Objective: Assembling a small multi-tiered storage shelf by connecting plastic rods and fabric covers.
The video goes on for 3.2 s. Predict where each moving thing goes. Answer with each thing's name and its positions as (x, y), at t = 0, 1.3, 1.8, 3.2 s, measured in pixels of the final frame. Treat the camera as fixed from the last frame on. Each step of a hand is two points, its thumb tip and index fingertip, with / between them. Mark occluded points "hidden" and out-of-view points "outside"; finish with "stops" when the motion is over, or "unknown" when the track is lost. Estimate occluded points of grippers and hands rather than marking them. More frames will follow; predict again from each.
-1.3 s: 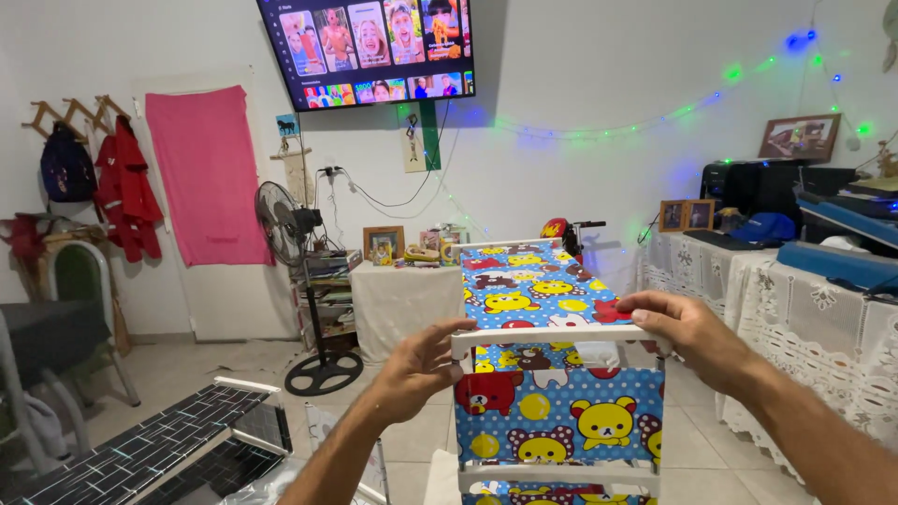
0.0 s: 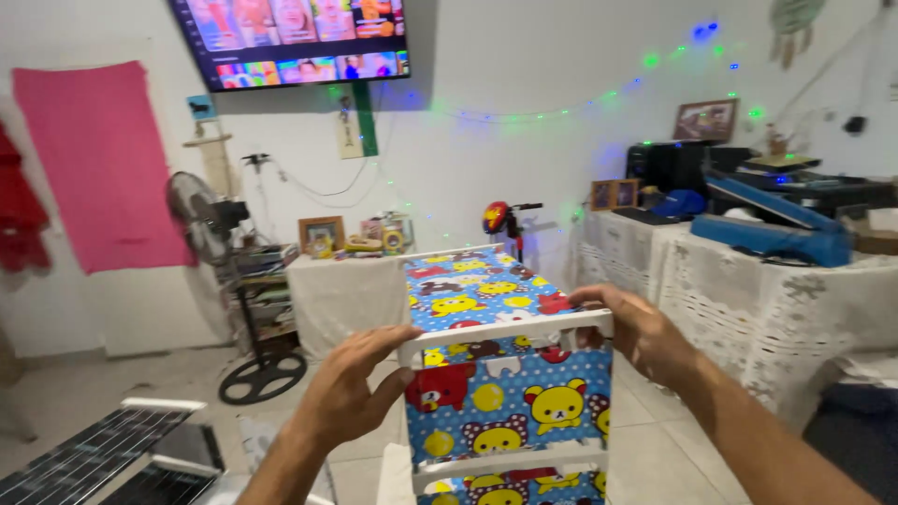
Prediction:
blue cartoon-print fabric shelf: (502, 372) (490, 379) (490, 377) (453, 333)
left hand: (413, 373)/(417, 330) (402, 372)/(407, 333) (401, 372)/(406, 330) (280, 363)/(299, 381)
right hand: (606, 291)/(571, 306) (587, 345)/(568, 303) (594, 354)/(579, 309) (690, 306)/(677, 292)

